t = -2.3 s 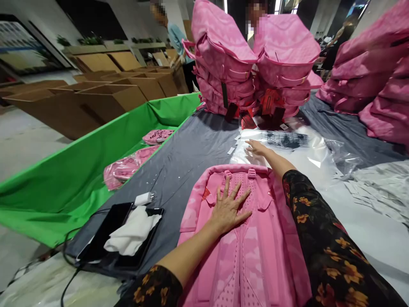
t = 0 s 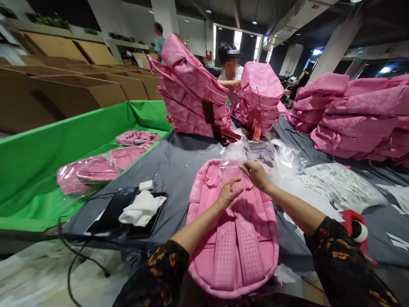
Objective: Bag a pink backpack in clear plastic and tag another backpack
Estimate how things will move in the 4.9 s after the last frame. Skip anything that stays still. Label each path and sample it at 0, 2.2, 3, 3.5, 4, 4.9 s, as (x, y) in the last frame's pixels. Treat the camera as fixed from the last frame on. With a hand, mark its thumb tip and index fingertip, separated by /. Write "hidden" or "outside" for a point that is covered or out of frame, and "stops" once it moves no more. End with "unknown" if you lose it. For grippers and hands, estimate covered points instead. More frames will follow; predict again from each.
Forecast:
pink backpack: (233, 226) (233, 226) (233, 226) (233, 202) (234, 178) (235, 183)
clear plastic bag: (249, 159) (229, 160) (236, 232) (233, 213) (231, 195) (229, 195)
black hang tag with barcode: hidden hidden hidden hidden (268, 253) (271, 271)
left hand: (241, 184)/(240, 178) (192, 180)/(192, 186) outside/(180, 304) unknown
right hand: (239, 163)/(243, 170) (259, 177)/(257, 180) (302, 306)/(292, 289) unknown

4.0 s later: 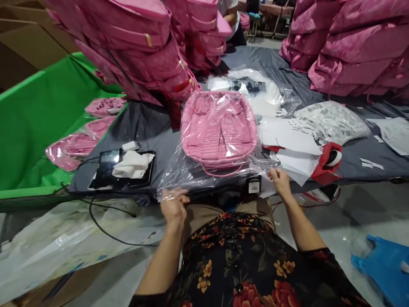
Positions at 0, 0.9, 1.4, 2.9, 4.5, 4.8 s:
black hang tag with barcode: (254, 185) (255, 195) hidden hidden hidden hidden
left hand: (201, 185)/(203, 182) (252, 185)/(246, 189) (261, 191)/(265, 190) (262, 194)/(267, 187) (168, 185)/(169, 192) (165, 196)/(158, 188)
right hand: (270, 168)/(270, 175) (262, 189)/(254, 191) (260, 200)/(259, 202) (284, 179)/(284, 180) (274, 166)/(277, 175) (276, 181)/(280, 172)

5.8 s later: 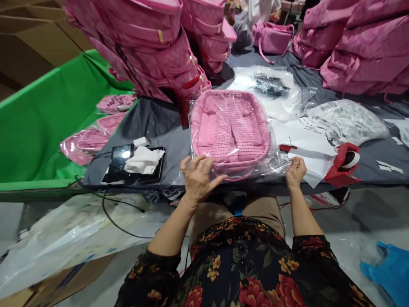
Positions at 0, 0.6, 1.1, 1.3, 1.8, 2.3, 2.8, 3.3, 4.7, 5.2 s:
left hand: (221, 173)/(210, 160) (226, 168)/(223, 171) (229, 158)/(221, 166) (229, 158)/(221, 167) (230, 158)/(221, 167) (229, 158)/(222, 166) (229, 158)/(223, 166) (229, 157)/(222, 166) (204, 155)/(203, 158) (203, 155)/(203, 158)
right hand: (298, 156)/(290, 162) (299, 156)/(290, 162) (286, 150)/(285, 162) (318, 163)/(316, 167) (351, 170)/(353, 178) (349, 180)/(353, 193) (256, 170)/(263, 171) (247, 157)/(252, 158) (319, 157)/(320, 160) (354, 172)/(358, 177)

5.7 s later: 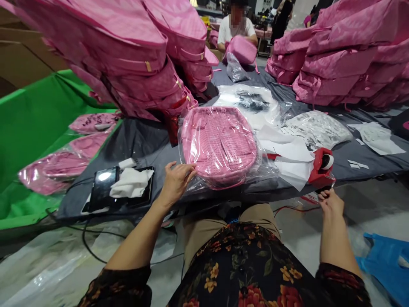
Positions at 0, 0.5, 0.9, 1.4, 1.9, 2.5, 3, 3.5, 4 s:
left hand: (194, 170)/(196, 171) (195, 171)/(196, 170) (197, 171)/(204, 170) (197, 172)/(193, 175) (195, 169)/(196, 168) (197, 169)/(197, 168) (196, 169)/(197, 169) (195, 169)/(196, 171) (199, 172)/(195, 157)

